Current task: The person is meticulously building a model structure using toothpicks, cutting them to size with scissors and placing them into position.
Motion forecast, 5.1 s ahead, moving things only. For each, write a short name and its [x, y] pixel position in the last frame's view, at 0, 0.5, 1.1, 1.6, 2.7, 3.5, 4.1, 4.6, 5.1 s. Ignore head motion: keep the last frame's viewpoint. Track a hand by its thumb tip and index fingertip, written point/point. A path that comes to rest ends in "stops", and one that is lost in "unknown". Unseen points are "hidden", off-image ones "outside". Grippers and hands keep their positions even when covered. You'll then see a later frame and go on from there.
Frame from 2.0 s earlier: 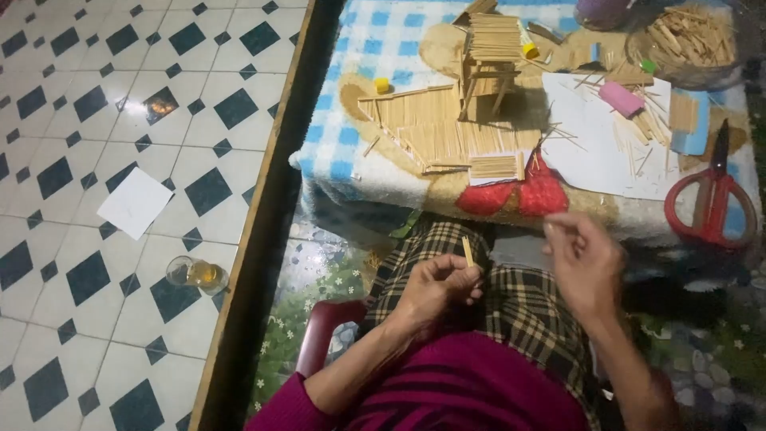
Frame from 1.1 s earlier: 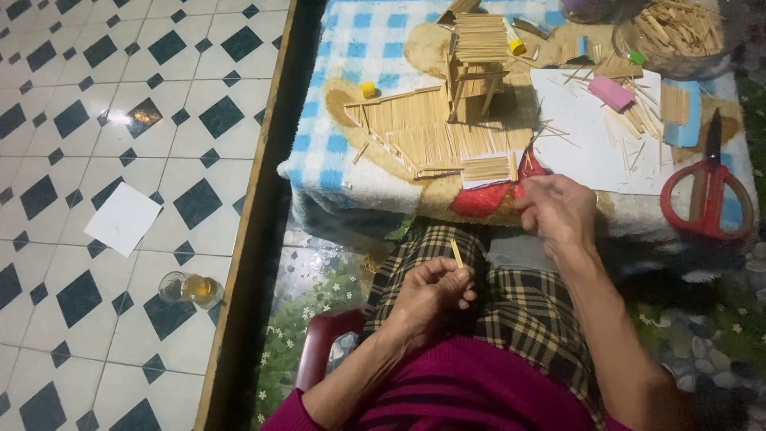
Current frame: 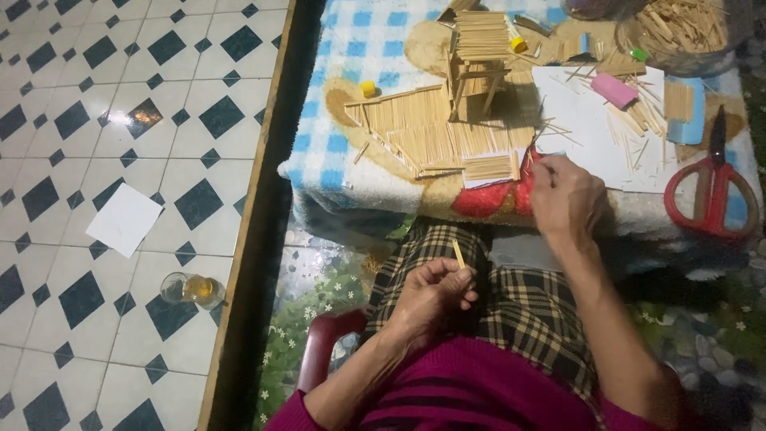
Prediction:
small bundle of toothpicks: [458, 255] [458, 253] [450, 243] [447, 239] [447, 239] [484, 227] [565, 225] [588, 242] [587, 245]
single toothpick: [535, 158] [533, 162] [470, 239] hidden hidden hidden hidden hidden hidden
left hand: [470, 272]/[470, 274] [469, 270]/[469, 274] [462, 261]/[461, 261] [457, 254]/[456, 252] [452, 257]/[454, 257] [479, 246]/[478, 247] [557, 249]/[555, 248] [572, 269]/[584, 253] [573, 269]/[585, 256]
right hand: [542, 167]/[538, 169] [547, 169]/[543, 177] [482, 254]/[482, 256] [463, 260]/[464, 267] [459, 273]/[462, 274] [487, 256]/[491, 251] [558, 221]/[565, 241] [586, 225]/[593, 246] [584, 230]/[591, 248]

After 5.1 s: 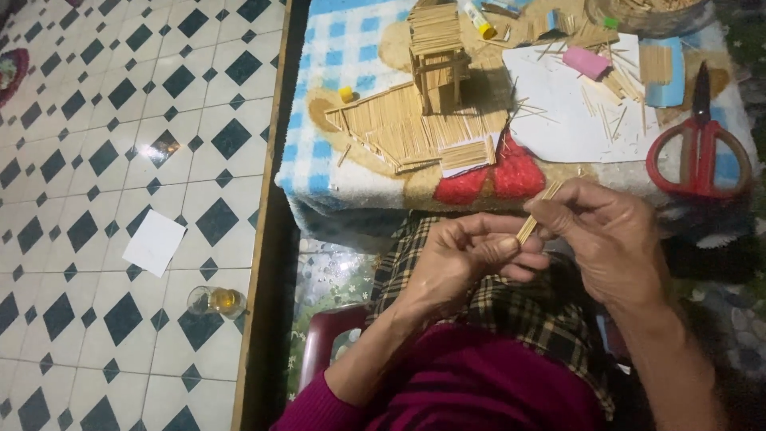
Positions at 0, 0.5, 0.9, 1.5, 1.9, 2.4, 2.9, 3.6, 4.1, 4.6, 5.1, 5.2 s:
red-handled scissors: [699, 136] [699, 136] [699, 136] [699, 136] [699, 136] [698, 131] outside [640, 260] [649, 259] [651, 256] [658, 252] [657, 251]
small bundle of toothpicks: [534, 218] [534, 219] [537, 220] [531, 216] [532, 193] [537, 195] [539, 181] [591, 188] [627, 206] stops
left hand: [520, 242]/[534, 229] [522, 243]/[537, 232] [518, 245]/[536, 230] [513, 235]/[527, 227] [524, 212]/[528, 212] [526, 218]/[538, 214] [524, 198]/[536, 191] [576, 199]/[588, 192] [598, 219]/[620, 213] [605, 219]/[633, 209] [592, 207]/[632, 198] [581, 207]/[629, 201]
right hand: [530, 205]/[539, 221] [526, 210]/[536, 225] [533, 208]/[543, 224] [525, 207]/[536, 225] [676, 152]/[675, 147] [666, 150]/[718, 160] [730, 211]/[727, 171] [612, 311]/[641, 264] [622, 300]/[645, 267] [614, 289]/[634, 272] [623, 272]/[646, 280] [623, 268]/[638, 269]

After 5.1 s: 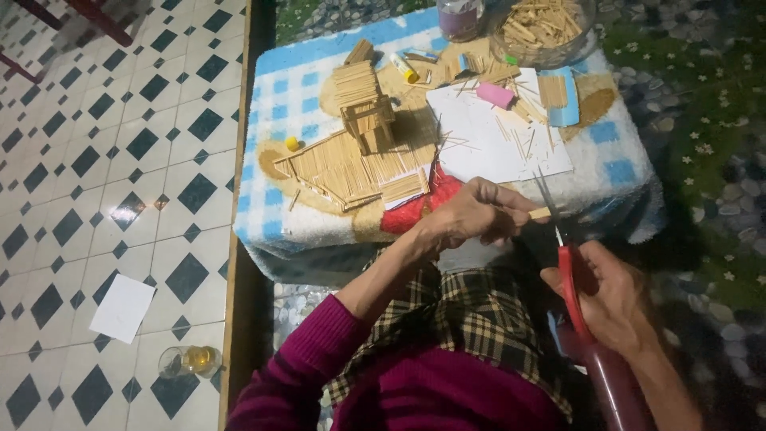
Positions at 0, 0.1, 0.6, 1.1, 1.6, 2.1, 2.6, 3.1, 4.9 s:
red-handled scissors: [565, 257] [566, 256] [567, 254] [587, 247] [624, 140] [595, 128] [561, 159] stops
small bundle of toothpicks: [540, 213] [541, 216] [544, 210] [541, 219] [426, 222] [371, 256] [388, 277] [392, 229] [443, 165]
left hand: [510, 224]/[539, 212] [502, 224]/[538, 215] [517, 221]/[538, 214] [525, 222]/[537, 219] [424, 234]/[428, 240] [379, 271]/[378, 272] [390, 281]/[396, 285] [387, 231]/[391, 223] [448, 171]/[451, 175]
right hand: [547, 279]/[569, 283] [548, 274]/[563, 274] [545, 270]/[576, 289] [600, 239]/[582, 252] [608, 163]/[621, 165] [593, 123]/[604, 112] [396, 277]/[381, 267] [406, 233]/[405, 232] unknown

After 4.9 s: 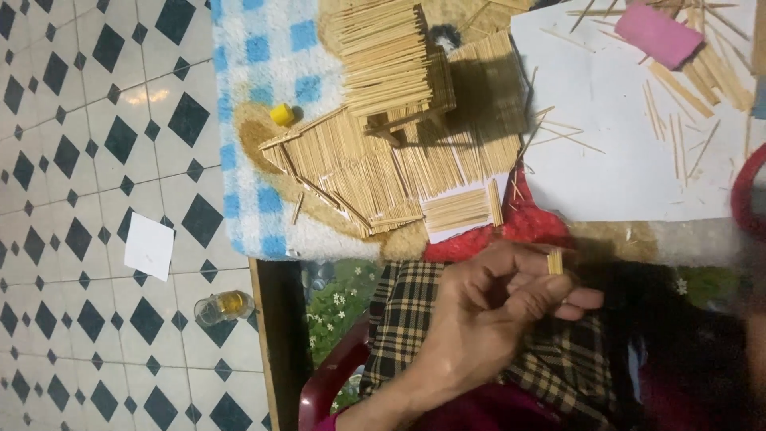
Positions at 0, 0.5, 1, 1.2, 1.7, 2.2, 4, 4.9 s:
red-handled scissors: [750, 192] outside outside [732, 363] [710, 353] [698, 346] [749, 185] [749, 185]
small bundle of toothpicks: [555, 262] [590, 255] [610, 271] [625, 288] [634, 308] [658, 311] [627, 330] [615, 323]
left hand: [565, 282]/[569, 289] [586, 285]/[599, 264] [599, 293]/[620, 265] [609, 306]/[638, 284] [637, 326]/[662, 314] [656, 334]/[667, 322] [622, 346]/[641, 338] [615, 339]/[628, 331]

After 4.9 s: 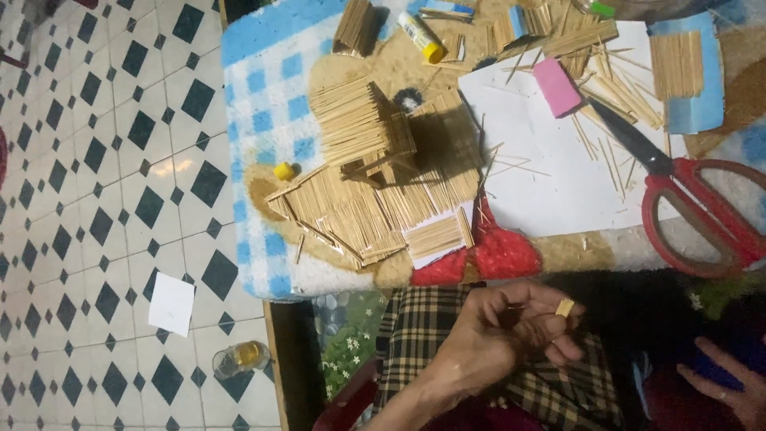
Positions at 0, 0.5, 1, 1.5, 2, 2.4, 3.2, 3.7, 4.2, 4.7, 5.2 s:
small bundle of toothpicks: [565, 308] [535, 276] [527, 277] [504, 271] [493, 273] [407, 258] [371, 258] [370, 257] [375, 257] [380, 257] [434, 273]
short cut toothpick: hidden hidden hidden [525, 289] [509, 287] [497, 275] [474, 225] [469, 229] [464, 231] hidden hidden
short cut toothpick: hidden hidden hidden [523, 278] [510, 277] [424, 258] [384, 260] [384, 258] [389, 259] [393, 259] [450, 279]
left hand: [566, 322]/[577, 314] [534, 291]/[540, 279] [527, 287]/[527, 281] [504, 280]/[506, 272] [487, 279]/[496, 278] [411, 269]/[414, 264] [372, 272]/[375, 261] [373, 269]/[375, 260] [378, 269]/[380, 262] [382, 269]/[385, 261] [435, 287]/[434, 278]
right hand: [714, 385]/[678, 367] [564, 284]/[561, 261] [549, 278]/[546, 278] [548, 289]/[548, 293] [528, 285]/[525, 288] [514, 287]/[516, 294] [482, 242]/[487, 243] [477, 246]/[483, 244] [476, 247]/[475, 245] [476, 252]/[475, 235] [456, 293]/[454, 281]

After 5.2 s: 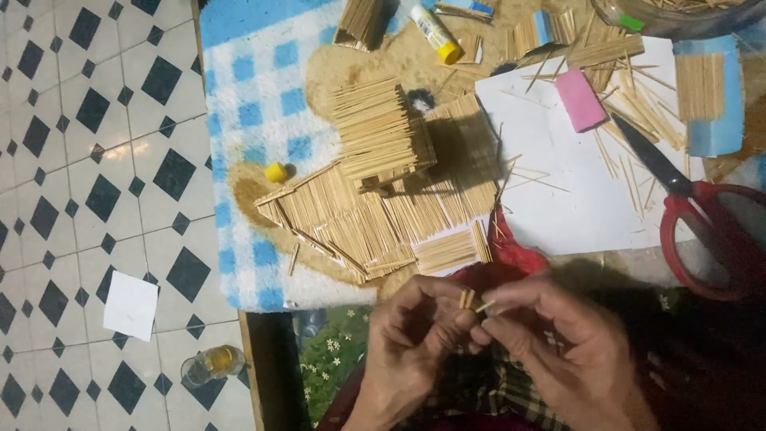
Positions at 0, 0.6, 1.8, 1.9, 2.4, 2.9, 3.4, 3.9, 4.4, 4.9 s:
small bundle of toothpicks: [467, 299] [460, 297] [452, 295] [452, 295] [454, 294] [455, 292] [454, 292] stops
short cut toothpick: [485, 306] [513, 263] [497, 234] [497, 234] [497, 234] [497, 235] [497, 237] [502, 246] [506, 269] [480, 318]
left hand: [469, 315]/[467, 304] [465, 313]/[460, 301] [456, 308]/[452, 298] [456, 307]/[452, 297] [457, 307]/[455, 296] [459, 305]/[455, 295] [456, 306]/[454, 295] [459, 307]/[455, 296] [459, 311]/[456, 297] [462, 310]/[466, 302]
right hand: [492, 322]/[489, 309] [540, 268]/[541, 265] [514, 232]/[512, 229] [514, 234]/[511, 229] [511, 233]/[510, 229] [512, 233]/[511, 229] [513, 234]/[512, 234] [519, 245]/[517, 242] [524, 268]/[526, 267] [503, 325]/[499, 323]

